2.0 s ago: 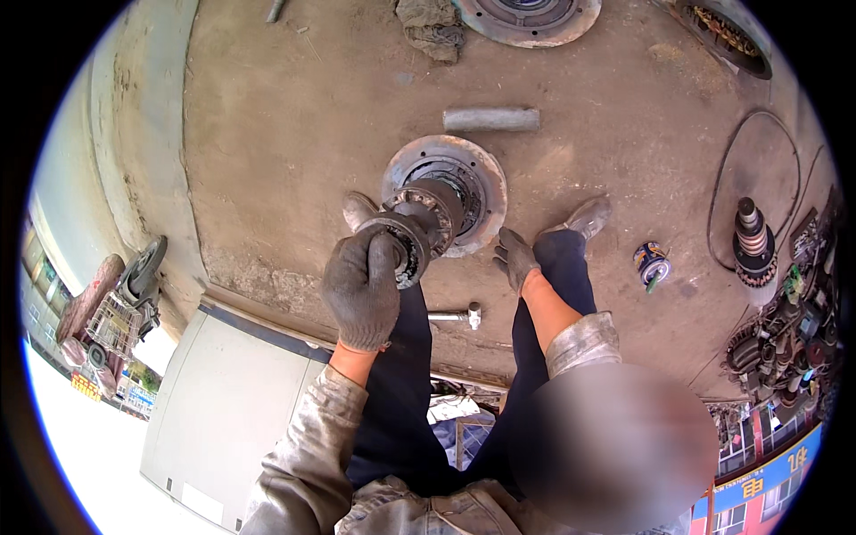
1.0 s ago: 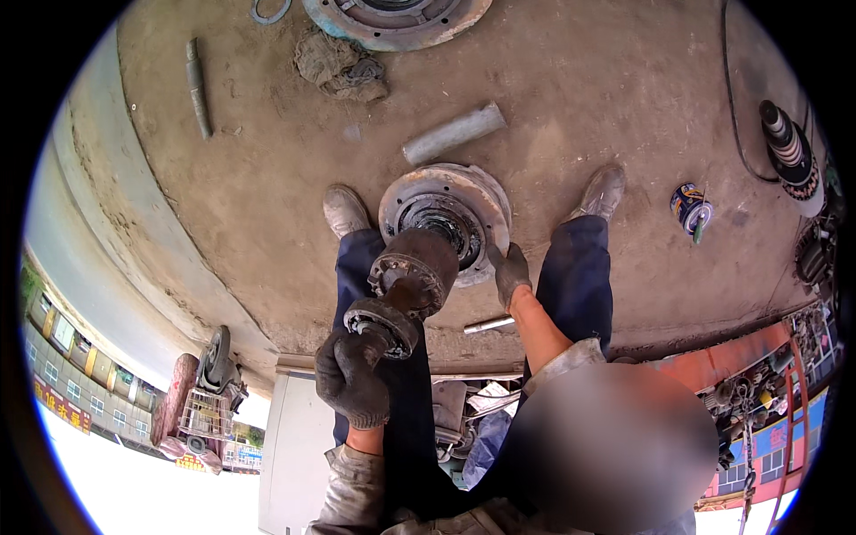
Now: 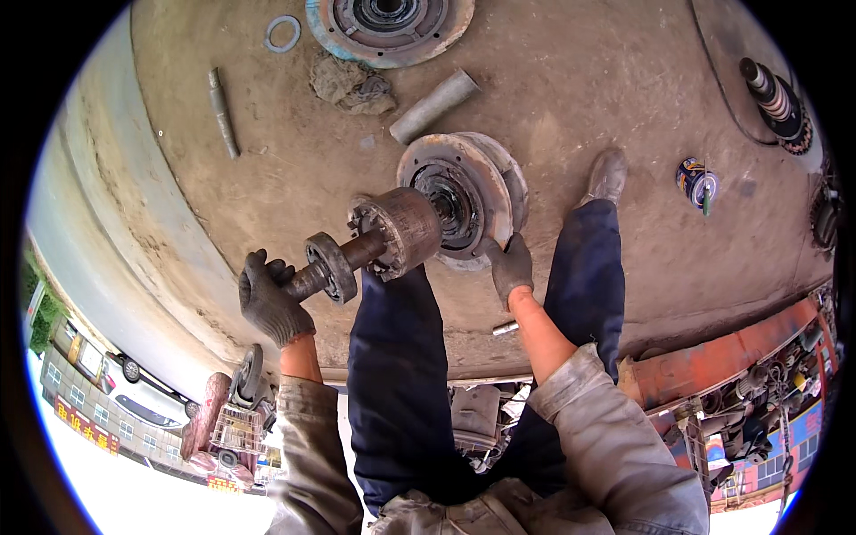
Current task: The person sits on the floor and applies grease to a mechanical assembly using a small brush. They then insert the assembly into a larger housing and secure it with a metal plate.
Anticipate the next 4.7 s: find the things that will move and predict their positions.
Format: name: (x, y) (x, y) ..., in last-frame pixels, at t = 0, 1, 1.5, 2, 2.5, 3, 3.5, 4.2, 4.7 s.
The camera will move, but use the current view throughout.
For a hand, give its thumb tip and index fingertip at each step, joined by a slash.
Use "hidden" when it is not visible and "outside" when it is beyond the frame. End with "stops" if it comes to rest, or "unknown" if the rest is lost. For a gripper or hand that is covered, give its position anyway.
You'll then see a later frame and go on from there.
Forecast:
rotor shaft assembly with round end plate: (432, 217) (511, 172) (704, 123) (772, 121) (772, 90) (761, 76) (735, 26) (698, 3) (700, 3)
left hand: (253, 255)/(264, 255) (259, 271)/(296, 279) unknown
right hand: (487, 240)/(494, 239) (557, 198)/(559, 201) (679, 191)/(674, 182) (735, 176)/(727, 168) (741, 152)/(730, 149) (742, 135)/(729, 134) (731, 93)/(719, 98) (714, 61)/(699, 61) (722, 57)/(710, 63)

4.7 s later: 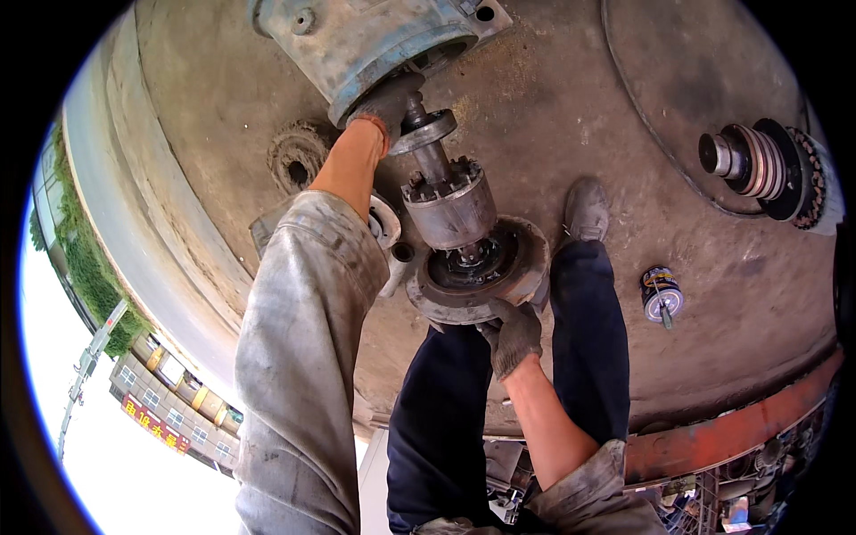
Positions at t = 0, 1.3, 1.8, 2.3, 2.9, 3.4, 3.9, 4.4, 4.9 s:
rotor shaft assembly with round end plate: (465, 245) (542, 221) (540, 196) (512, 216) (543, 207) (550, 189) (544, 153) (544, 143) (563, 152)
left hand: (421, 75)/(416, 77) (461, 50)/(450, 49) (452, 44)/(447, 46) (448, 130)/(421, 117) (526, 150)/(505, 154) (519, 118)/(501, 131) (488, 81)/(481, 78) (487, 60)/(471, 57) (499, 64)/(483, 65)
right hand: (493, 300)/(498, 296) (562, 270)/(560, 269) (556, 258)/(558, 250) (535, 272)/(538, 259) (551, 258)/(555, 246) (555, 236)/(548, 242) (553, 196)/(549, 199) (558, 190)/(557, 192) (586, 187)/(588, 202)

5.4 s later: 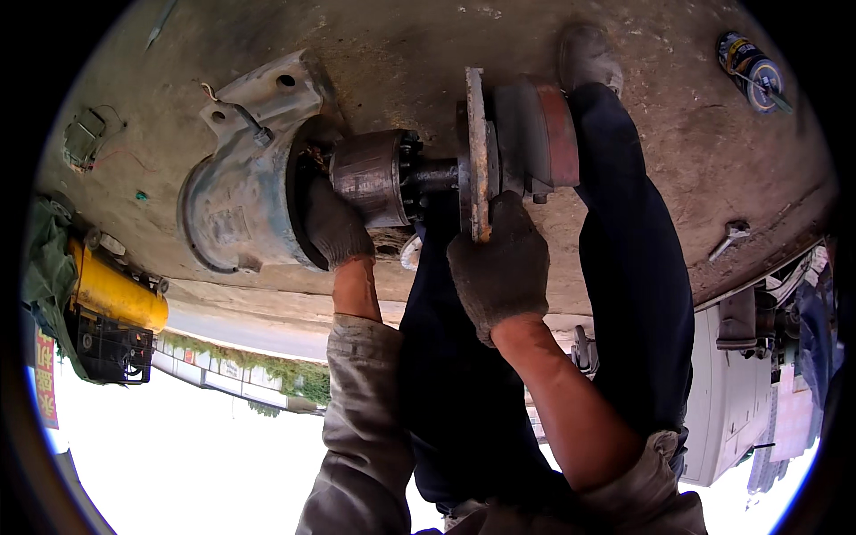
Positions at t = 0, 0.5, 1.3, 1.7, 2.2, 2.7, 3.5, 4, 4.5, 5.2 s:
rotor shaft assembly with round end plate: (439, 175) (412, 171) (392, 187) (388, 187) (378, 208) (377, 183) (428, 177) (428, 168) (409, 168) (398, 173)
left hand: (325, 181)/(319, 181) (299, 190)/(302, 182) (291, 201)/(284, 195) (301, 208)/(315, 209) (249, 330)/(268, 326) (204, 213)/(208, 200) (248, 188)/(248, 177) (250, 183)/(247, 173) (245, 187)/(242, 177) (255, 176)/(252, 167)
right hand: (474, 238)/(484, 217) (449, 243)/(458, 217) (421, 225)/(441, 200) (420, 236)/(442, 209) (420, 258)/(446, 214) (402, 243)/(419, 214) (456, 220)/(478, 215) (451, 217)/(474, 189) (437, 227)/(448, 211) (435, 241)/(443, 225)

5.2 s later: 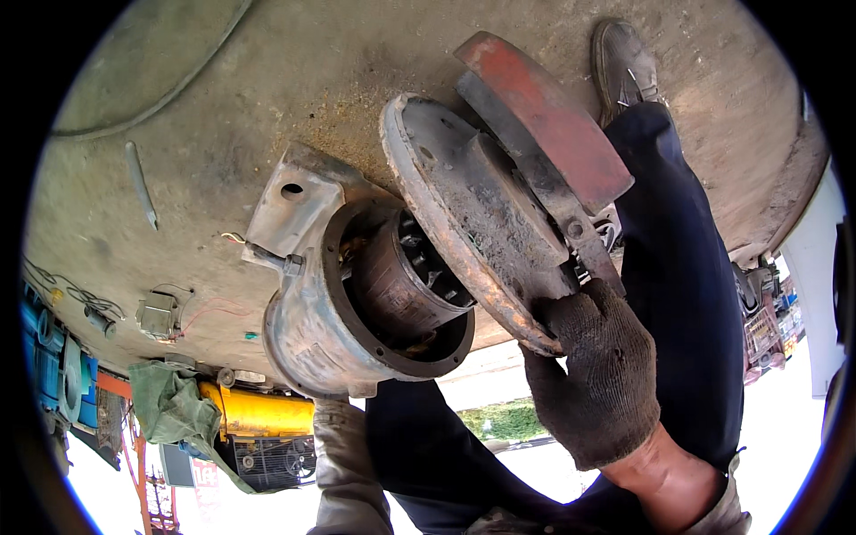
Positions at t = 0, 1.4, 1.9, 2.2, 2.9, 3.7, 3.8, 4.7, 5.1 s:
rotor shaft assembly with round end plate: (461, 241) (459, 261) (448, 268) (429, 277) (398, 307) (352, 355) (350, 363) (332, 359) (317, 409)
left hand: (319, 311)/(313, 301) (326, 328)/(323, 319) (324, 333)/(324, 323) (318, 333)/(320, 324) (307, 349)/(310, 340) (294, 358)/(296, 350) (296, 355)/(298, 348) (286, 360)/(284, 352) (251, 430)/(250, 412)
right hand: (545, 339)/(547, 316) (531, 336)/(541, 331) (514, 362)/(525, 353) (488, 371)/(501, 358) (435, 396)/(452, 386) (383, 425)/(404, 406) (382, 425)/(401, 404) (352, 446)/(359, 424) (357, 460)/(372, 452)

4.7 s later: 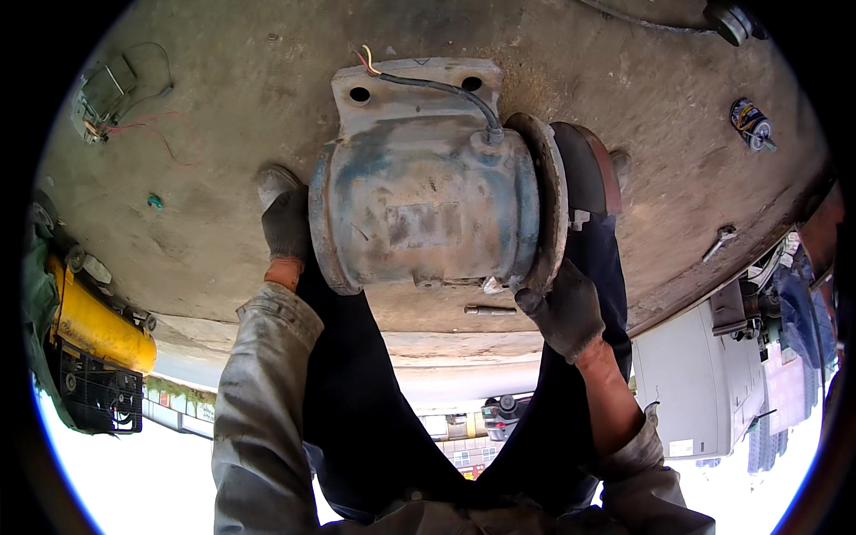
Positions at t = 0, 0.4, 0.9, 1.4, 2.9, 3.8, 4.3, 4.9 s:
rotor shaft assembly with round end plate: (546, 205) (544, 227) (534, 257) (537, 253) (540, 294) (526, 305) (524, 295) (530, 311)
left hand: (309, 203)/(308, 192) (295, 250)/(286, 226) (345, 286)/(309, 259) (345, 287)/(311, 260) (369, 340)/(354, 333) (480, 397)/(473, 384) (519, 357)/(508, 355) (521, 348)/(515, 339)
right hand: (514, 297)/(531, 273) (547, 302)/(561, 294) (535, 279)/(542, 250) (537, 283)/(548, 254) (520, 268)/(518, 236) (530, 345)/(526, 330) (527, 341)/(521, 328) (537, 319)/(525, 301)

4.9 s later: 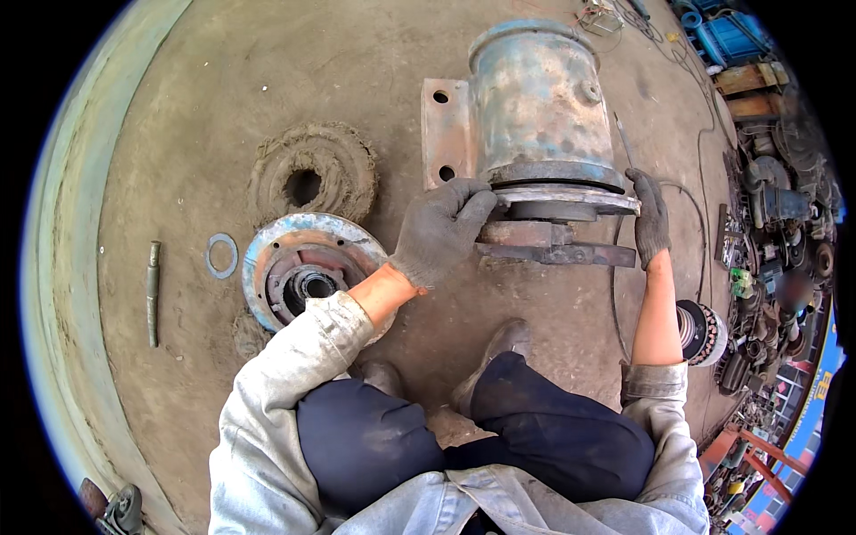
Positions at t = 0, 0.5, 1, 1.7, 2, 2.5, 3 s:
rotor shaft assembly with round end plate: (556, 203) (542, 206) (541, 202) (549, 203) (537, 208) stops
left hand: (485, 198)/(483, 190) (428, 258)/(422, 249) (401, 269)/(402, 264) (417, 283)/(415, 274) (415, 282)/(412, 274) (406, 288)/(403, 282) (407, 283)/(403, 277)
right hand: (637, 182)/(630, 173) (646, 179)/(642, 157) (642, 195)/(627, 188) (620, 210)/(617, 199) (645, 185)/(630, 173) (629, 195)/(610, 192) (620, 206)/(605, 209)

